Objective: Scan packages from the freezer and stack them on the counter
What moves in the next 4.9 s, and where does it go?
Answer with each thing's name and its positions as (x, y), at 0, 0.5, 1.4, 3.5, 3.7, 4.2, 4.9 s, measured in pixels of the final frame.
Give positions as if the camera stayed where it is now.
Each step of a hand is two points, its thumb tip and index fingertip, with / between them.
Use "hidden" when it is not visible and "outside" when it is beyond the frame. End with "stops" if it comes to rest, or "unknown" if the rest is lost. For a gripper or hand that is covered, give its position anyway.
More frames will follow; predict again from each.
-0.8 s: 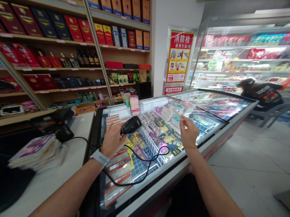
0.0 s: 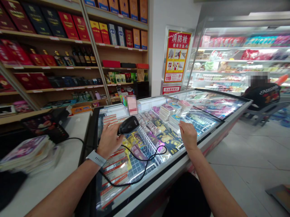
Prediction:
clear plastic pack with purple label: (25, 148) (25, 148) (25, 148) (25, 148) (25, 148) (15, 155) (26, 150)
left hand: (122, 133)/(124, 124) (122, 133)/(125, 124) (123, 133)/(125, 125) (128, 136)/(132, 128) (124, 135)/(127, 125) stops
right hand: (181, 126)/(177, 126) (181, 126)/(177, 125) (179, 127)/(177, 125) (71, 152)/(74, 141) (48, 159)/(53, 144) outside/(10, 149) (15, 167)/(14, 164)

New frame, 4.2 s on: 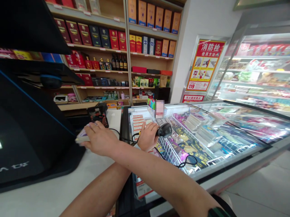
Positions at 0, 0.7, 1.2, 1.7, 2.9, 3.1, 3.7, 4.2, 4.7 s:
clear plastic pack with purple label: (85, 133) (93, 131) (110, 135) (151, 123) (174, 125) (174, 127) (174, 128) (174, 126) (174, 124)
right hand: (80, 143)/(86, 128) (91, 141)/(88, 139) (114, 141)/(111, 133) (157, 131)/(154, 121) (179, 129)/(179, 126) (178, 130)/(179, 128) (178, 134)/(178, 132) (179, 132)/(179, 131) (181, 129)/(181, 126)

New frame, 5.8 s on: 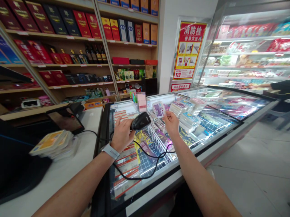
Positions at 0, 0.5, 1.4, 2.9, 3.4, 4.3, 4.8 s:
clear plastic pack with purple label: (158, 110) (158, 109) (157, 110) (188, 107) (191, 115) (188, 116) (188, 117)
right hand: (164, 114)/(164, 112) (164, 114)/(164, 112) (163, 115)/(164, 113) (193, 115)/(191, 111) (199, 119)/(195, 115) (194, 120)/(192, 119) (194, 120)/(192, 116)

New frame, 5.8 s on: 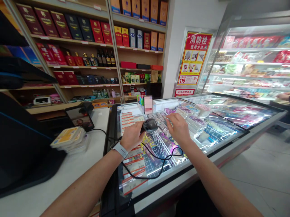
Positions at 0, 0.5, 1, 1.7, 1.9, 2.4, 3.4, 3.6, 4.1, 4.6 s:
black corded barcode scanner: (149, 125) (143, 128) (149, 127) (148, 127) (149, 127) (149, 127) (153, 125) (144, 128) (149, 127) (149, 127)
clear plastic pack with yellow label: (67, 136) (67, 136) (67, 136) (66, 137) (66, 139) (68, 136) (125, 122) (139, 122) (167, 132) (164, 138)
right hand: (168, 120)/(166, 118) (142, 122)/(139, 120) (90, 138)/(92, 134) (63, 149)/(60, 139) (68, 145)/(65, 143) (69, 139)/(68, 138) (133, 126)/(127, 119) (148, 125)/(143, 121) (174, 128)/(169, 129) (163, 137)/(163, 133)

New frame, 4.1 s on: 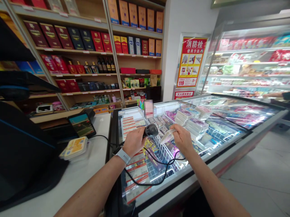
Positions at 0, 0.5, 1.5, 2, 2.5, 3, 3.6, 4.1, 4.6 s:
black corded barcode scanner: (150, 131) (150, 131) (151, 131) (151, 131) (150, 129) (148, 125) (148, 126) stops
clear plastic pack with yellow label: (168, 136) (166, 141) (166, 141) (173, 134) (173, 130) (170, 116) stops
right hand: (175, 132)/(170, 133) (165, 141)/(165, 137) (165, 151)/(167, 135) (176, 139)/(172, 137) (180, 135)/(178, 134) (174, 123)/(174, 119) stops

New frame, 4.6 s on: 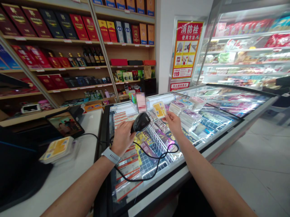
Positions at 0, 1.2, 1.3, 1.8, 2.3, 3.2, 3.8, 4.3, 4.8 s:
clear plastic pack with yellow label: (159, 110) (159, 110) (158, 109) (156, 108) (154, 109) (155, 109) (157, 111) (163, 112) (187, 109)
right hand: (165, 115)/(165, 111) (164, 114)/(164, 111) (164, 114)/(164, 111) (163, 111)/(162, 108) (162, 110)/(160, 106) (163, 111)/(161, 108) (164, 113)/(163, 110) (170, 115)/(168, 111) (194, 115)/(191, 110)

